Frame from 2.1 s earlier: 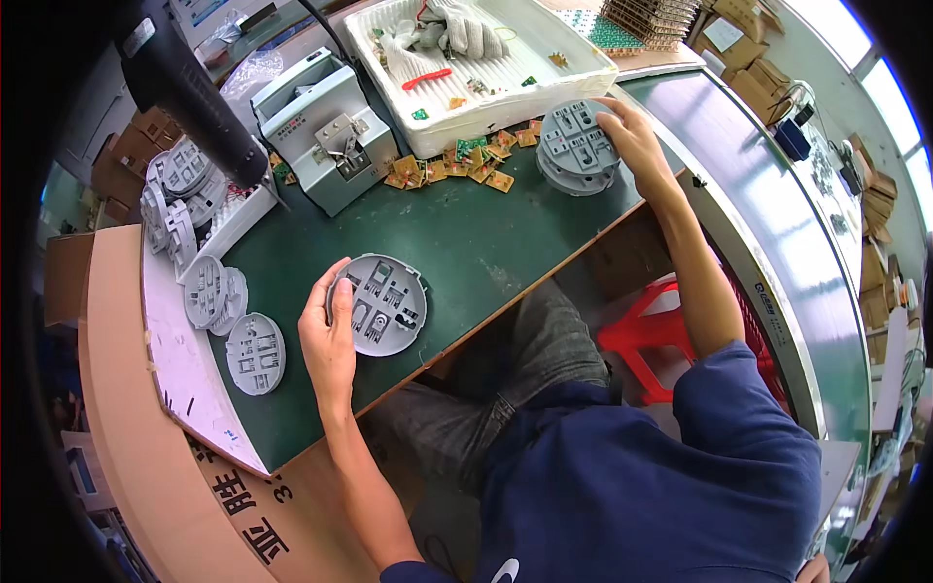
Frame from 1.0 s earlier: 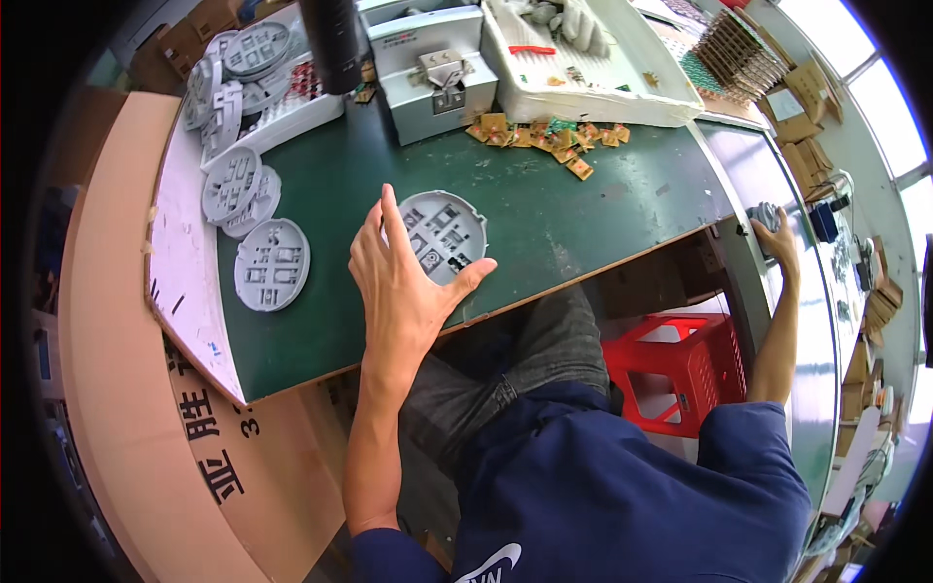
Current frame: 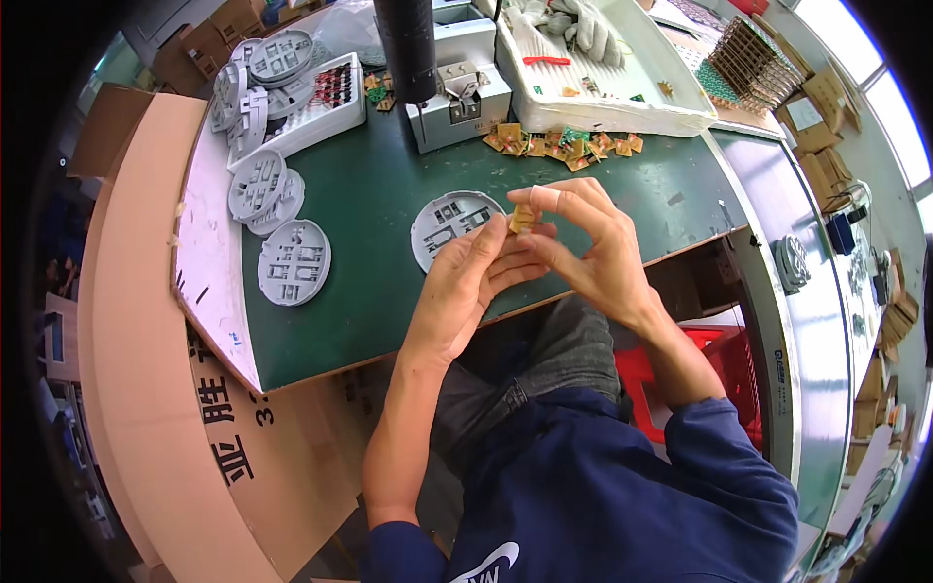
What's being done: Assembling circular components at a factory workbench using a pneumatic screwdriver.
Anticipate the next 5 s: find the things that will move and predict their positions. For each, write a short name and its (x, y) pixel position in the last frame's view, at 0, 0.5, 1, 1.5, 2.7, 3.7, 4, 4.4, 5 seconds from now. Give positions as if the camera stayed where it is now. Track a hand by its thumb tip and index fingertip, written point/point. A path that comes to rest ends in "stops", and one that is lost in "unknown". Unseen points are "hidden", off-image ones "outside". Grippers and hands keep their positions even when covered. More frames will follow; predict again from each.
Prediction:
black hanging power screwdriver: (407, 44) (407, 44) (407, 44) (407, 44) (407, 44) (467, 22) (458, 38) (456, 90) (444, 112)
small green and tan circuit board: (522, 219) (498, 229) (526, 229) (528, 234) (450, 207) stops
left hand: (496, 216)/(535, 214) (499, 233)/(495, 228) (510, 244)/(504, 229) (515, 253)/(503, 231) (497, 267)/(436, 210) (501, 266)/(434, 210) stops
right hand: (531, 240)/(522, 192) (519, 253)/(499, 213) (530, 249)/(509, 213) (535, 249)/(510, 218) (483, 214)/(466, 203) outside outside (389, 61)/(394, 19) (380, 100)/(405, 107)

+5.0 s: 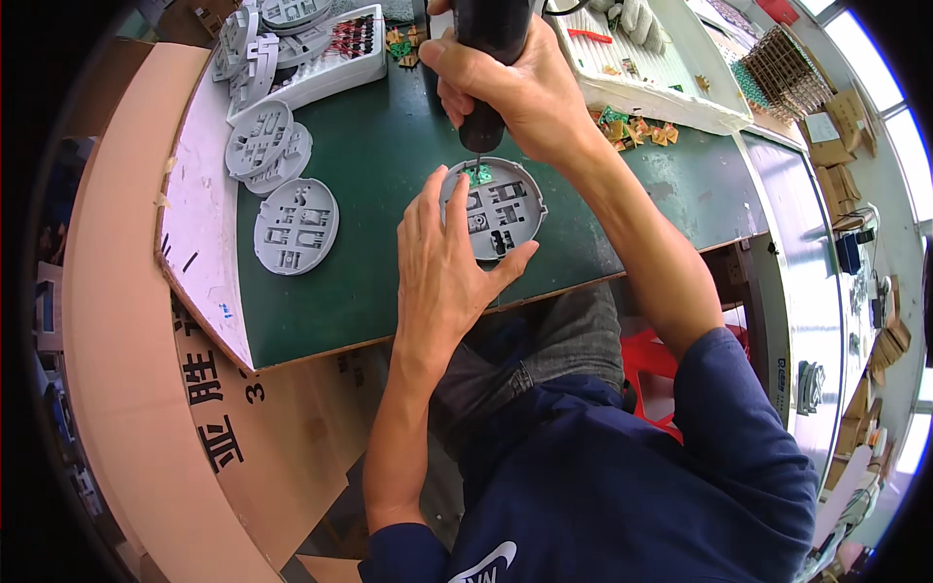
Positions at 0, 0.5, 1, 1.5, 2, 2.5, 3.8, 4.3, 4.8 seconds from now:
gray round plastic housing: (494, 208) (491, 209) (494, 209) (489, 201) (774, 188) (790, 263) (834, 359) stops
gray round plastic housing: (296, 226) (296, 226) (296, 226) (342, 224) (412, 206) (424, 195) (494, 211) stops
black hanging power screwdriver: (488, 70) (475, 66) (489, 16) outside stops
small green and tan circuit board: hidden hidden hidden hidden hidden hidden (608, 132) (588, 125) (534, 196)
left hand: (530, 245)/(460, 180) (525, 243)/(458, 176) (372, 210)/(274, 164) (376, 247)/(312, 164) (427, 255)/(375, 142) (434, 257)/(383, 162) (531, 211)/(525, 156) (564, 146)/(541, 117) (532, 182)/(523, 188)
right hand: (424, 43)/(448, 57) (405, 45)/(431, 45) outside (483, 241)/(458, 175) (794, 190)/(792, 182) (800, 262)/(815, 263) (607, 136)/(610, 134) (601, 122)/(583, 109) (550, 206)/(527, 165)

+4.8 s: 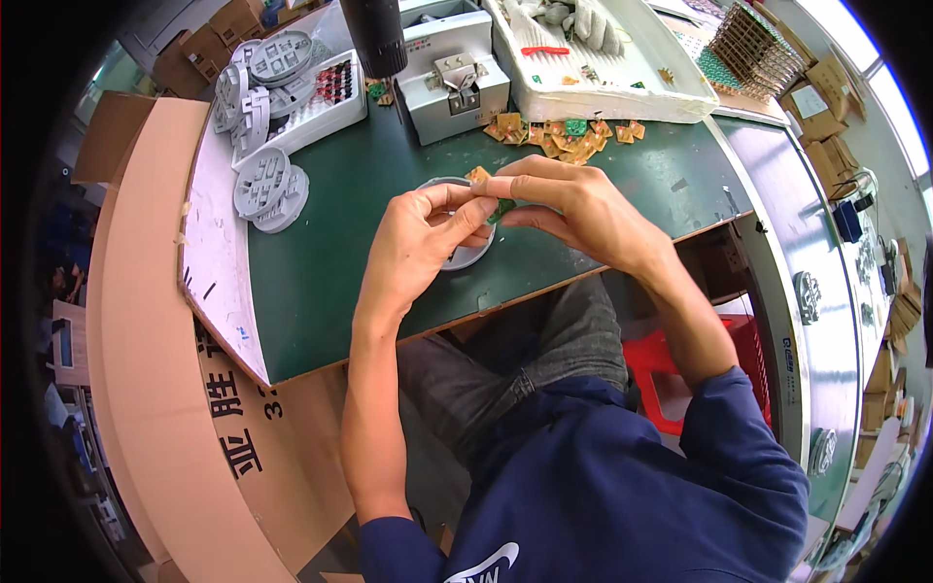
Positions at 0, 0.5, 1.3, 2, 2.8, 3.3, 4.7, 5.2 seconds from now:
black hanging power screwdriver: (375, 34) (375, 34) (375, 34) (375, 34) (375, 34) (423, 34) (451, 86) (441, 99)
small green and tan circuit board: (499, 208) (509, 206) (520, 191) (440, 199) stops
left hand: (492, 196)/(491, 203) (491, 220)/(494, 198) (479, 238)/(395, 192) (477, 274)/(412, 181) (492, 264)/(428, 204) stops
right hand: (514, 216)/(485, 181) (515, 218)/(496, 189) (519, 216)/(500, 179) (456, 207)/(435, 184) (478, 206)/(444, 190) outside (365, 58)/(369, 33) (364, 94)/(389, 93)

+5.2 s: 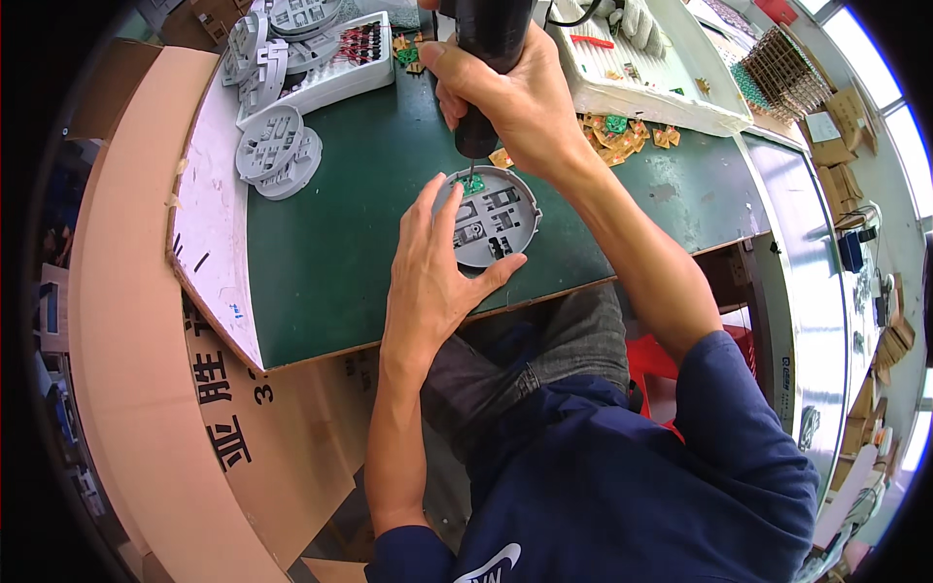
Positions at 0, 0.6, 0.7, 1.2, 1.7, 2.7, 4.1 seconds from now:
gray round plastic housing: (490, 217) (488, 216) (486, 218) (485, 223) (483, 216) (711, 193) (711, 193)
gray round plastic housing: (270, 144) (270, 144) (270, 144) (265, 140) (285, 137) (414, 212) (481, 193)
black hanging power screwdriver: (485, 73) (460, 76) (456, 73) (465, 15) outside stops
small green and tan circuit board: (501, 157) (501, 157) (501, 157) (501, 157) (501, 157) (501, 157) (504, 203)
left hand: (519, 260)/(453, 187) (518, 258)/(453, 185) (515, 257)/(452, 185) (304, 124)/(237, 124) (331, 150)/(256, 117) (432, 262)/(374, 172) (495, 202)/(501, 197)
right hand: (420, 50)/(445, 55) (392, 72)/(413, 54) (391, 66)/(413, 54) outside (478, 269)/(459, 200) (645, 154)/(641, 122) (522, 219)/(501, 178)

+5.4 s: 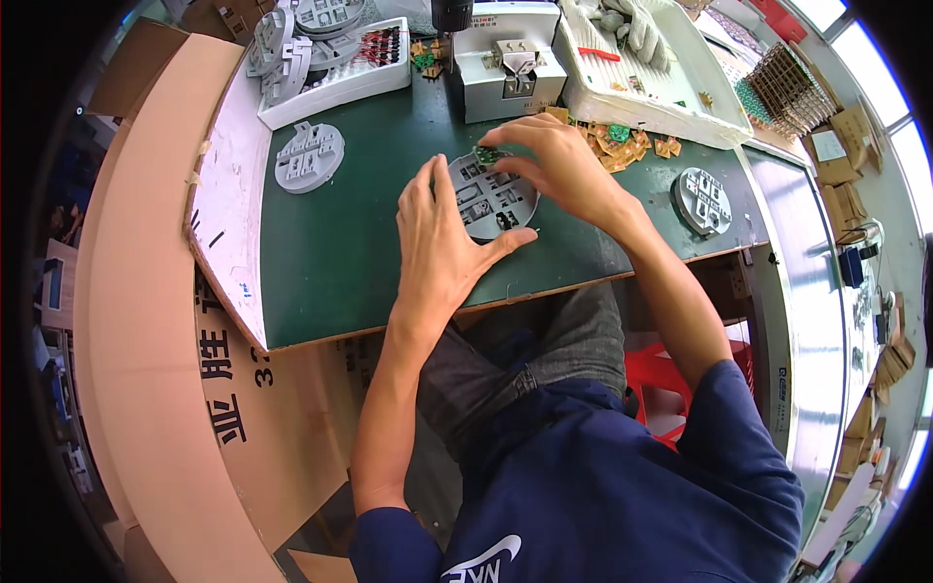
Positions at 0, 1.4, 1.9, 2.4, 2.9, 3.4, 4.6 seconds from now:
gray round plastic housing: (309, 157) (309, 157) (309, 157) (309, 157) (309, 157) (309, 157) (337, 136)
black hanging power screwdriver: (452, 13) (474, 7) (539, 6) (517, 53) (483, 65) (464, 67) outside
left hand: (528, 237)/(438, 159) (522, 230)/(458, 171) (521, 232)/(457, 173) (523, 232)/(459, 172) (519, 229)/(459, 171) (520, 228)/(460, 169) (356, 140)/(305, 116)
right hand: (501, 165)/(488, 138) outside outside outside (427, 29)/(436, 22) (404, 58)/(425, 52) (470, 209)/(476, 127)

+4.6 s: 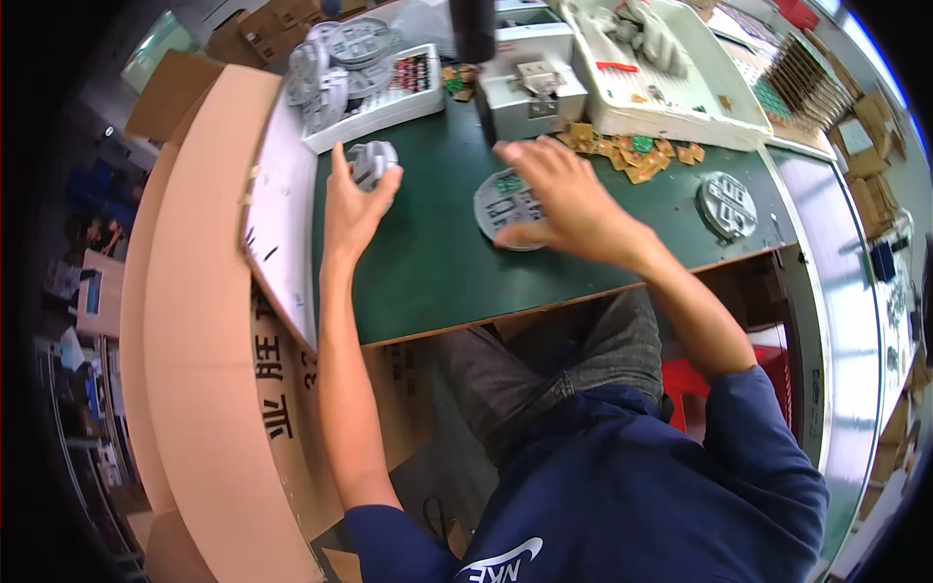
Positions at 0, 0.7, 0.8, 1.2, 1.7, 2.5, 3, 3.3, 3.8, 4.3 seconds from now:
gray round plastic housing: (726, 206) (726, 206) (726, 206) (726, 206) (784, 193) (820, 253) stops
gray round plastic housing: (516, 208) (745, 164) (752, 176) (734, 192) (787, 185) (827, 254) stops
gray round plastic housing: (370, 166) (406, 228) (421, 238) (431, 237) (449, 237) (484, 233) (511, 224) stops
small green and tan circuit board: hidden hidden hidden hidden hidden (678, 153) (701, 147) (600, 189) (535, 210) (539, 202)
left hand: (389, 168)/(339, 147) (384, 208)/(394, 205) (399, 209)/(405, 207) (419, 211)/(417, 211) (455, 237)/(402, 189) (510, 272)/(439, 189) (535, 261)/(467, 179) (551, 217)/(536, 184) (525, 210)/(525, 205) (540, 225)/(524, 204)
right hand: (498, 227)/(497, 150) (733, 142)/(723, 134) (757, 157)/(744, 148) (727, 173)/(749, 154) (760, 198)/(795, 172) (674, 161)/(677, 143) (688, 156)/(689, 143) (618, 176)/(592, 173) (547, 227)/(535, 191) (558, 211)/(537, 185)

